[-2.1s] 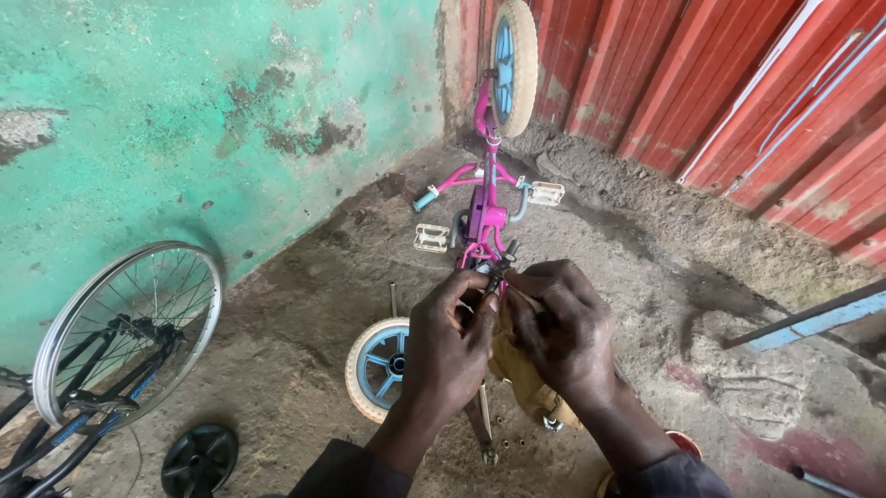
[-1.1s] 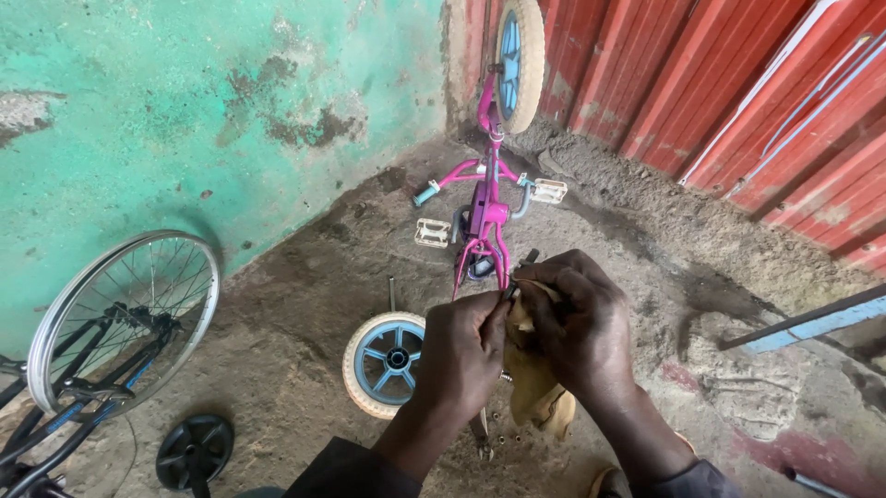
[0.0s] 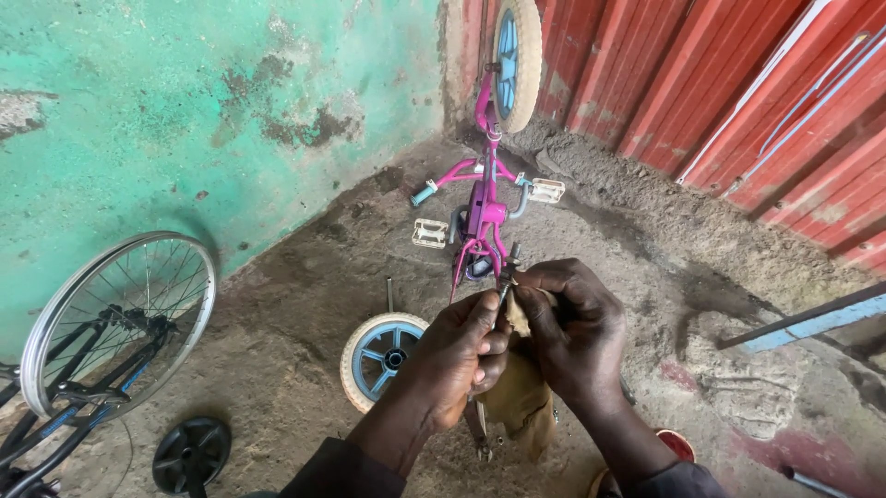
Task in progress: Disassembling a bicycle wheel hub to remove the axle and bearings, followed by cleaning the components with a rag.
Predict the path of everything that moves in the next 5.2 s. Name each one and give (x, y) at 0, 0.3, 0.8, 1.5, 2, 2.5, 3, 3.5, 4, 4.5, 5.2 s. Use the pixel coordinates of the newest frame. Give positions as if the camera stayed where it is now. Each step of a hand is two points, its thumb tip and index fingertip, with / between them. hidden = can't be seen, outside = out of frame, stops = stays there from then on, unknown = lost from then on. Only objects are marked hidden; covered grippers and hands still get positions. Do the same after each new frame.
threaded metal axle with cone nut: (504, 289) (504, 288) (505, 302) (496, 280) (449, 253) (419, 261) (488, 266) (502, 279) (502, 282) (481, 271) (507, 280)
dirty tan rag: (521, 387) (521, 387) (525, 395) (514, 366) (476, 361) (492, 341) (507, 381) (511, 364) (516, 367) (500, 376) (528, 357)
left hand: (492, 297)/(498, 325) (495, 306)/(490, 318) (479, 309)/(480, 302) (522, 304)/(515, 300) (475, 271)/(473, 292) (441, 271)/(437, 298) (474, 287)/(491, 300) (485, 291)/(500, 286) (501, 306)/(509, 286) (506, 287)/(501, 284) (497, 293)/(512, 313)
right hand: (519, 294)/(520, 289) (520, 296)/(518, 296) (527, 293)/(522, 290) (533, 283)/(536, 276) (500, 309)/(502, 327) (519, 300)/(520, 313) (532, 287)/(534, 289) (525, 280)/(525, 274) (531, 286)/(522, 279) (509, 305)/(511, 286) (534, 285)/(546, 283)

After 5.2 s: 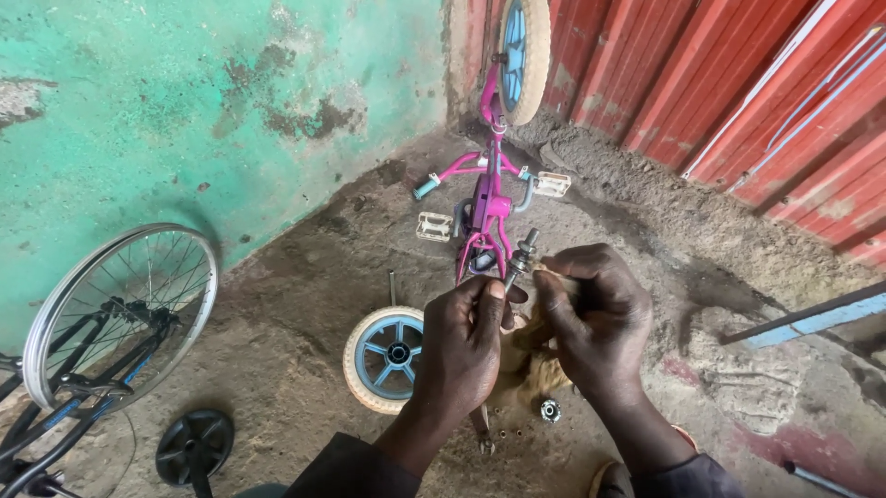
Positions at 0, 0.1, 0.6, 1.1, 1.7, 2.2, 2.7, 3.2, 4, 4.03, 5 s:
threaded metal axle with cone nut: (512, 275) (513, 275) (511, 284) (536, 286) (526, 294) (521, 288) (526, 307) (540, 304) (529, 297) (529, 297) (537, 324)
dirty tan rag: (533, 353) (528, 346) (516, 364) (541, 395) (545, 380) (535, 363) (530, 393) (545, 387) (513, 397) (513, 397) (557, 388)
left hand: (502, 289)/(516, 309) (503, 289)/(511, 319) (503, 291)/(510, 331) (521, 301)/(548, 322) (513, 300)/(532, 330) (511, 298)/(523, 339) (509, 300)/(528, 351) (523, 308)/(526, 367) (523, 308)/(506, 330) (522, 307)/(505, 329) (524, 336)/(532, 394)
right hand: (539, 281)/(552, 278) (532, 285)/(544, 283) (533, 287)/(539, 278) (547, 287)/(546, 276) (546, 287)/(546, 279) (538, 287)/(529, 287) (549, 297)/(544, 301) (554, 311)/(549, 261) (541, 291)/(540, 256) (541, 292)/(540, 258) (553, 327)/(545, 310)

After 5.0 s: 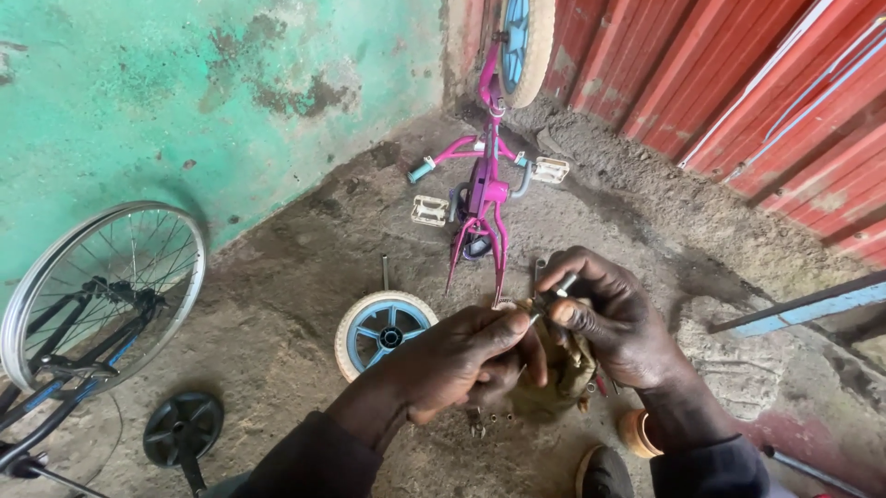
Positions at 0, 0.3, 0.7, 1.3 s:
dirty tan rag: (556, 373) (537, 395) (541, 403) (543, 382)
left hand: (524, 321)/(531, 379) (526, 317)/(512, 354) (510, 322)/(496, 316) (519, 312)/(516, 366)
right hand: (555, 312)/(546, 295) (546, 296)/(535, 268) (534, 293)/(525, 276) (550, 311)/(539, 298)

